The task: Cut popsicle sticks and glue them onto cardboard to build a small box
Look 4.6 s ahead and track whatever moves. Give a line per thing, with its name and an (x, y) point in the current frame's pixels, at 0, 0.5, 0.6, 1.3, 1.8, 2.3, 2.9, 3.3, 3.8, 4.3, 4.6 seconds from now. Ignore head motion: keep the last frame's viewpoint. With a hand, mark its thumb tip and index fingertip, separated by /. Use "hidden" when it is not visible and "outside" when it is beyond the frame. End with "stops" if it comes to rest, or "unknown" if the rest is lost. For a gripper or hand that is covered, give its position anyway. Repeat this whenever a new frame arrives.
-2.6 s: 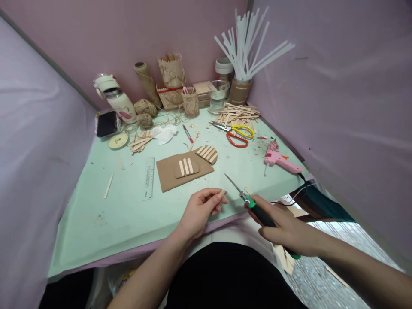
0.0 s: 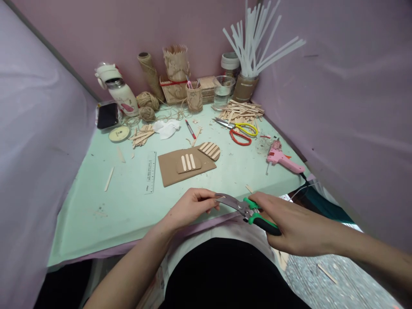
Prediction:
green-handled pruning shears: (250, 213) (251, 217) (251, 217) (246, 165) (241, 166) (237, 167) stops
wooden popsicle stick: (216, 200) (215, 202) (215, 202) (213, 191) (194, 188) (177, 183) (198, 173) (194, 173) (189, 173) stops
left hand: (217, 203)/(220, 209) (216, 206)/(219, 214) (216, 207)/(219, 214) (218, 189)/(218, 191) (199, 179)/(199, 175) (177, 171)/(174, 171) (182, 175)/(177, 152) (191, 174)/(185, 157) (179, 181)/(177, 165) (180, 180)/(182, 166) (180, 180)/(182, 167)
right hand: (267, 228)/(254, 214) (273, 234)/(256, 220) (273, 234)/(256, 220) (247, 181)/(249, 168) (237, 179)/(242, 163) (217, 182)/(223, 161) (203, 182)/(199, 175) (200, 182)/(197, 176) (194, 181)/(191, 177) stops

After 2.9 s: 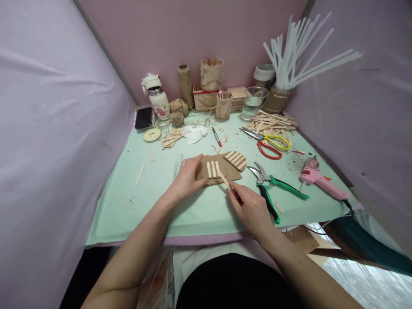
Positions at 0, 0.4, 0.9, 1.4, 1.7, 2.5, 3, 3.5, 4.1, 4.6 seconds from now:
wooden popsicle stick: (225, 180) (221, 180) (214, 179) stops
left hand: (209, 181)/(206, 157) (217, 181)/(212, 162) (204, 185)/(204, 170) (206, 185)/(208, 171) (205, 185)/(208, 172) (207, 187)/(209, 173) (208, 187)/(210, 173) (208, 187)/(211, 173) (208, 184)/(211, 178) (210, 188)/(215, 181)
right hand: (231, 190)/(226, 183) (227, 190)/(223, 183) (219, 188)/(216, 183) stops

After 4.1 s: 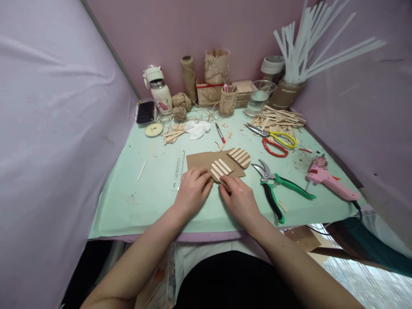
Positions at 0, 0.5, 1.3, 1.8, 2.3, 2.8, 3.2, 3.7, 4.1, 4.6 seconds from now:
wooden popsicle stick: (217, 177) (216, 177) (217, 178) (217, 177) (219, 179) (221, 180) (222, 180) (222, 180) (223, 180) (230, 200)
left hand: (211, 181)/(214, 174) (213, 185)/(217, 178) (212, 187)/(217, 179) (214, 186)/(218, 177) (214, 185)/(219, 177) (214, 186)/(218, 177) (214, 185)/(219, 177) (214, 185)/(219, 177) (212, 184)/(217, 174) (227, 205)/(230, 199)
right hand: (223, 184)/(218, 180) (223, 184)/(218, 180) (222, 183)/(218, 182) (222, 183)/(217, 180) (225, 186)/(222, 181) (224, 184)/(222, 182) (225, 183)/(223, 183) (225, 182)/(223, 183) (227, 182)/(224, 183) (239, 202)/(237, 204)

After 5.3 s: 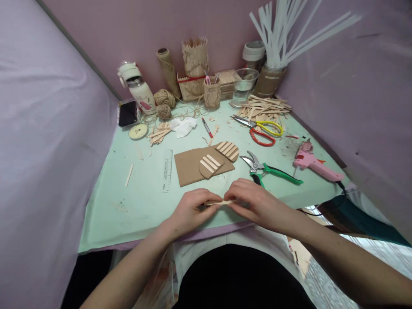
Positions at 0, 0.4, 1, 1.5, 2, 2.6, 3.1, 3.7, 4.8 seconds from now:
green-handled pruning shears: (259, 170) (259, 170) (262, 172) (244, 206) (243, 204) (242, 205) (260, 211) (280, 205) (251, 200)
wooden popsicle stick: (220, 203) (228, 202) (211, 175) (218, 179) (219, 182) (220, 183) (242, 190) hidden (230, 182)
left hand: (216, 204)/(222, 203) (220, 204)/(224, 203) (206, 178)/(209, 176) (218, 179)/(222, 176) (222, 182)/(226, 179) (221, 182)/(226, 179) (244, 186)/(247, 199) (264, 182)/(262, 191) (237, 183)/(236, 182)
right hand: (229, 203)/(229, 206) (232, 205)/(228, 201) (261, 186)/(270, 166) (248, 220)/(237, 199) (246, 218)/(237, 198) (245, 219)/(235, 201) (273, 238)/(253, 217) (281, 225)/(279, 216) (253, 218)/(246, 194)

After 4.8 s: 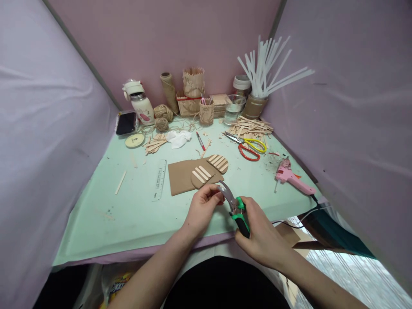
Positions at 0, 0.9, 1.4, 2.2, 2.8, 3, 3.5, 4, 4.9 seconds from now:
green-handled pruning shears: (238, 209) (242, 215) (246, 214) (247, 214) (245, 216) (246, 217) (253, 218) (251, 221) (251, 223)
wooden popsicle stick: (219, 191) (228, 198) (227, 196) (228, 195) (224, 198) (225, 199) (229, 203) (221, 202) (222, 204)
left hand: (225, 192)/(224, 192) (231, 198)/(231, 199) (231, 195)/(231, 195) (232, 196)/(231, 197) (228, 198)/(230, 200) (229, 199)/(231, 201) (234, 201)/(233, 204) (229, 204)/(231, 204) (230, 207)/(233, 206)
right hand: (239, 227)/(233, 203) (245, 230)/(242, 217) (250, 233)/(242, 214) (251, 231)/(245, 217) (254, 236)/(244, 220) (254, 237)/(245, 221) (260, 235)/(250, 218) (262, 238)/(248, 219) (261, 240)/(248, 222)

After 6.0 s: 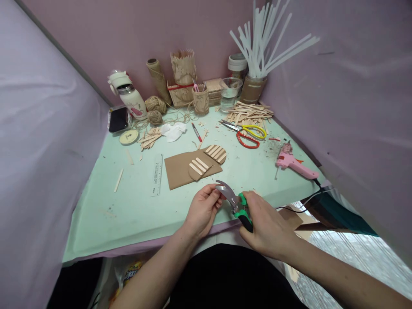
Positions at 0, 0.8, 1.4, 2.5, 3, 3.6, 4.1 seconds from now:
green-handled pruning shears: (241, 209) (238, 210) (244, 201) (242, 172) stops
wooden popsicle stick: (217, 191) (215, 191) (220, 189) (195, 175) (194, 175) stops
left hand: (224, 188)/(223, 188) (223, 189)/(221, 191) (220, 186)/(222, 188) (192, 173)/(192, 173) (190, 170)/(189, 168) (194, 181)/(187, 160) (192, 181)/(186, 160)
right hand: (242, 220)/(238, 203) (240, 223)/(236, 207) (248, 221)/(239, 204) (226, 181)/(231, 159) (200, 181)/(194, 177) (202, 186)/(191, 175) (201, 185)/(193, 172)

